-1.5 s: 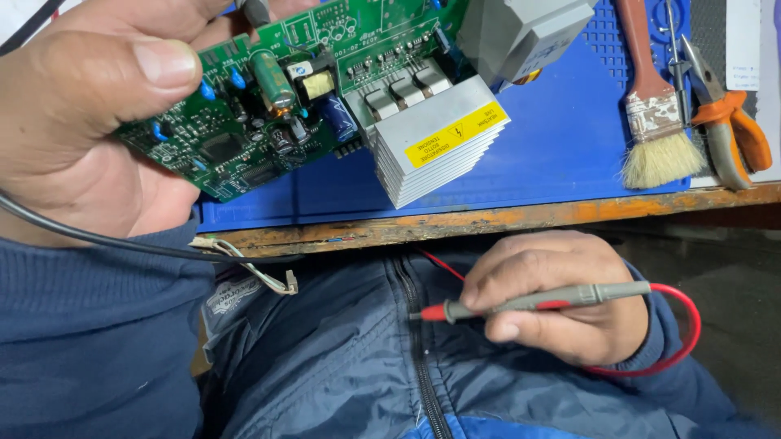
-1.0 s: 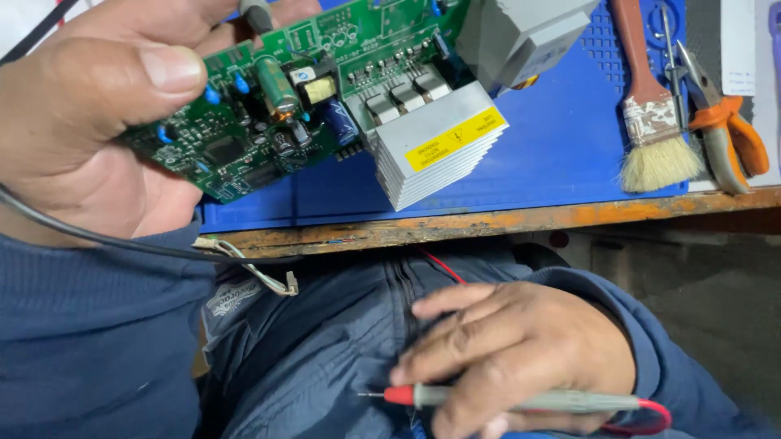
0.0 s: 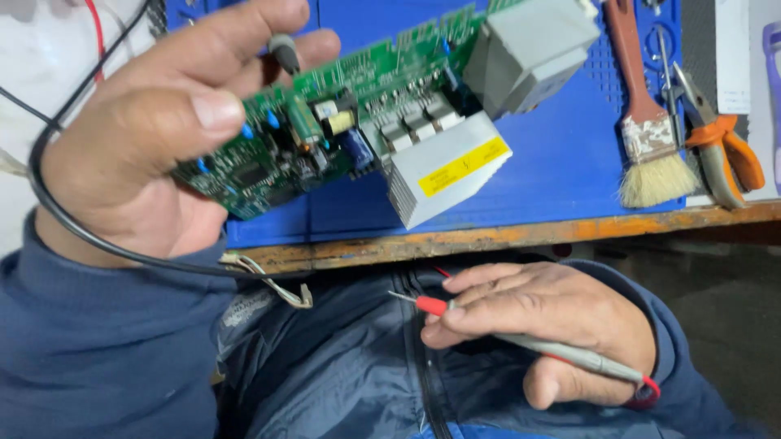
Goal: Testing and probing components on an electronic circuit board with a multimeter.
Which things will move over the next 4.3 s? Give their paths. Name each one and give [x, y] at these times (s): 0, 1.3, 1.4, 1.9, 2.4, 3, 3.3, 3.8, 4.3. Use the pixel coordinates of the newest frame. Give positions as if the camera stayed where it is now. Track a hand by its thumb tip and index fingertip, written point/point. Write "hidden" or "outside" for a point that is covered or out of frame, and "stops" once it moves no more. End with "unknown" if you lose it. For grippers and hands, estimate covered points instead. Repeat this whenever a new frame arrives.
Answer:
green circuit board: [378, 116] [396, 96] [395, 94] [401, 93] [400, 86] [418, 71] [419, 72] [416, 71] [412, 80]
red multimeter probe: [522, 339] [499, 237] [500, 236] [495, 233] [499, 235] [527, 202] [527, 195] [517, 200] [511, 204]
black multimeter probe: [282, 49] outside outside outside outside outside outside outside outside
left hand: [229, 123]/[289, 14] [208, 106]/[295, 8] [206, 104]/[294, 4] [215, 102]/[299, 6] [211, 95]/outside [215, 69]/outside [223, 56]/outside [214, 67]/outside [214, 88]/outside
right hand: [534, 385]/[447, 314] [460, 245]/[437, 193] [458, 240]/[438, 192] [453, 238]/[434, 191] [455, 241]/[444, 194] [471, 193]/[472, 156] [469, 192]/[471, 154] [461, 197]/[463, 161] [453, 210]/[461, 163]

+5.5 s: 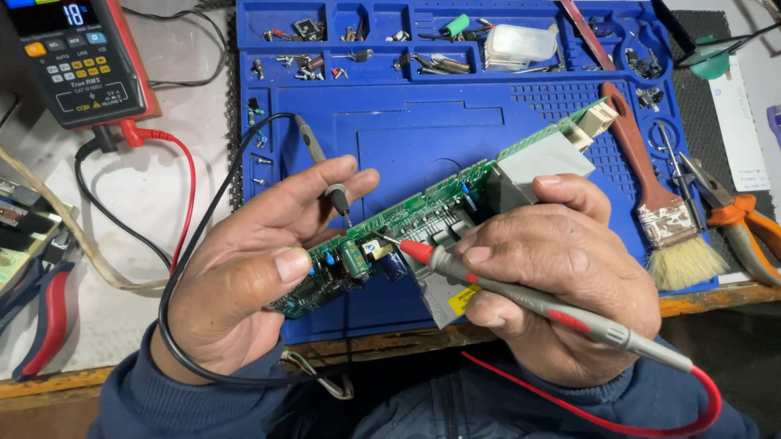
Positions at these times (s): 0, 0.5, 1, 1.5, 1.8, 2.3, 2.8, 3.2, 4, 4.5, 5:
red multimeter probe: [535, 302] [556, 300] [553, 303] [551, 304] [557, 308] [556, 312] [555, 313] [565, 314] [520, 329] stops
black multimeter probe: [321, 162] [321, 163] [321, 161] [323, 162] [322, 161] [325, 158] [311, 139] [315, 155] [308, 159] stops
left hand: [298, 259]/[350, 167] [299, 265]/[348, 166] [300, 267]/[348, 167] [300, 266]/[349, 168] [298, 266]/[347, 168] [303, 274]/[350, 169] [307, 276]/[346, 162] [302, 273]/[345, 161] [292, 274]/[340, 161] [298, 272]/[343, 161] [301, 272]/[345, 163]
right hand: [478, 308]/[478, 263] [505, 298]/[496, 264] [500, 302]/[494, 265] [498, 301]/[493, 266] [504, 302]/[494, 271] [507, 307]/[499, 276] [508, 309]/[500, 278] [515, 311]/[513, 277] [464, 325]/[460, 288] [464, 328]/[460, 290] [463, 327]/[464, 294]

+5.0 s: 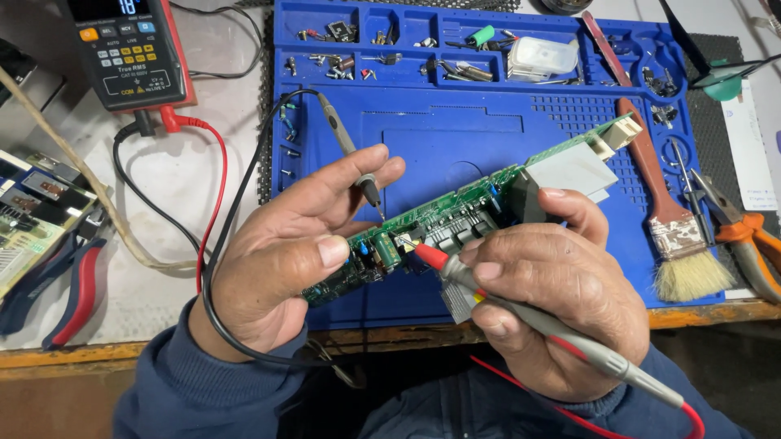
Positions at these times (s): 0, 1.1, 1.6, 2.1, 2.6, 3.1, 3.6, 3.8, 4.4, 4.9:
red multimeter probe: [541, 322] [538, 323] [531, 328] [551, 325] [559, 329] [559, 325] [545, 312] [546, 312] [562, 312] [553, 318]
left hand: [339, 249]/[380, 153] [342, 252]/[382, 155] [343, 254]/[385, 155] [349, 253]/[388, 157] [350, 256]/[390, 158] [354, 262]/[395, 159] stops
right hand: [487, 312]/[487, 282] [484, 318]/[482, 287] [476, 330]/[477, 290] [503, 325]/[501, 281] [519, 332]/[508, 288] [489, 328]/[487, 271] [476, 303]/[475, 256] [485, 306]/[479, 261] [505, 307]/[492, 266] [497, 326]/[486, 272]

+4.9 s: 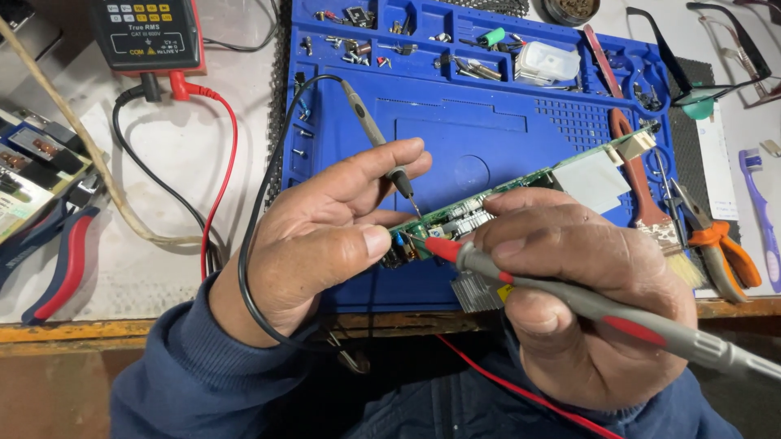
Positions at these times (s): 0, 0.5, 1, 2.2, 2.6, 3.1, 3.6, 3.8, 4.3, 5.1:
red multimeter probe: [583, 302] [578, 303] [576, 304] [481, 367] [480, 365] [481, 360] [479, 362] [483, 363] [490, 365] [519, 372]
black multimeter probe: [376, 137] [374, 145] [373, 146] [372, 149] [377, 151] [376, 150] [374, 152] [373, 152] [373, 154] [382, 150]
left hand: [378, 242]/[418, 146] [377, 233]/[414, 150] [373, 220]/[414, 152] [373, 226]/[417, 155] stops
right hand: [531, 308]/[510, 259] [526, 308]/[508, 260] [530, 301]/[513, 266] [419, 359]/[427, 330] [414, 353]/[422, 324] [418, 350]/[426, 321] [419, 351]/[427, 322] [422, 352]/[430, 324] [427, 355]/[434, 326] [467, 366]/[478, 353]

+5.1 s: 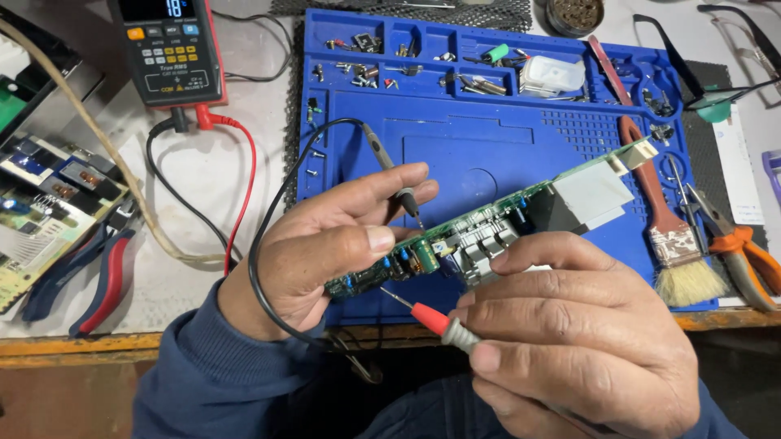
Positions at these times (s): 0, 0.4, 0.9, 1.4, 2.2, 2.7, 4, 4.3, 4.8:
green circuit board: [488, 232] [499, 224] [501, 207] [503, 208] [500, 194] [493, 191] [494, 199] [492, 206] [490, 208]
red multimeter probe: [519, 372] [566, 322] [550, 290] [557, 277] [549, 264] [554, 263] [565, 276] [549, 309] [541, 307]
black multimeter probe: [388, 166] [404, 157] [406, 142] [411, 142] [401, 138] [396, 132] [396, 138] [392, 140] [389, 140]
left hand: [384, 241]/[425, 170] [393, 234]/[431, 169] [394, 229]/[422, 158] [397, 222]/[422, 159] [393, 212]/[413, 151] [388, 210]/[407, 148] [387, 212]/[406, 150] [386, 217]/[405, 151] [382, 222]/[406, 153]
right hand: [470, 367]/[479, 354] [521, 313]/[535, 290] [498, 273]/[516, 254] [514, 265]/[520, 241] [508, 257]/[505, 229] [506, 246]/[503, 222] [520, 276]/[512, 240] [514, 304]/[499, 283] [497, 297]/[490, 284]

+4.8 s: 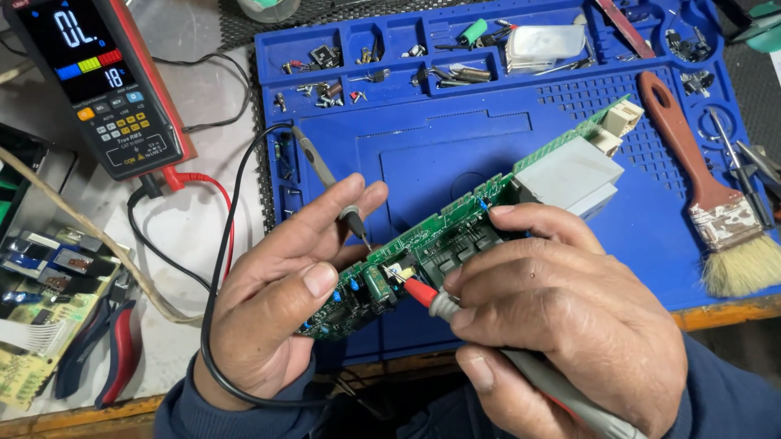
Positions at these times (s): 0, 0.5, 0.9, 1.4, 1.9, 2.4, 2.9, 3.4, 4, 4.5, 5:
green circuit board: [458, 234] [457, 238] [458, 238] [460, 240] [480, 226] [493, 215] [487, 228] [473, 241] [479, 235] [503, 213] [518, 196]
red multimeter probe: [519, 359] [518, 363] [513, 363] [512, 363] [515, 356] [519, 356] [528, 368] [524, 378] [519, 370] [577, 351] [595, 339]
black multimeter probe: [328, 179] [327, 180] [325, 183] [322, 183] [325, 170] [333, 175] [327, 183] [325, 190] [338, 174] [383, 147] [399, 141]
left hand: [328, 278]/[358, 184] [329, 279]/[357, 183] [324, 280]/[357, 184] [330, 284]/[360, 186] [349, 286]/[369, 186] [359, 300]/[381, 192] [360, 312]/[382, 201] [361, 315]/[390, 202] [379, 302]/[401, 183] [434, 273]/[455, 156] [438, 279]/[459, 155]
right hand: [466, 351]/[458, 334] [459, 354]/[457, 336] [452, 351]/[455, 330] [469, 363]/[462, 338] [488, 353]/[489, 342] [497, 362]/[502, 347] [506, 369]/[507, 355] [508, 373]/[505, 362] [505, 364]/[506, 352] [557, 336]/[560, 324] [568, 336]/[575, 320]

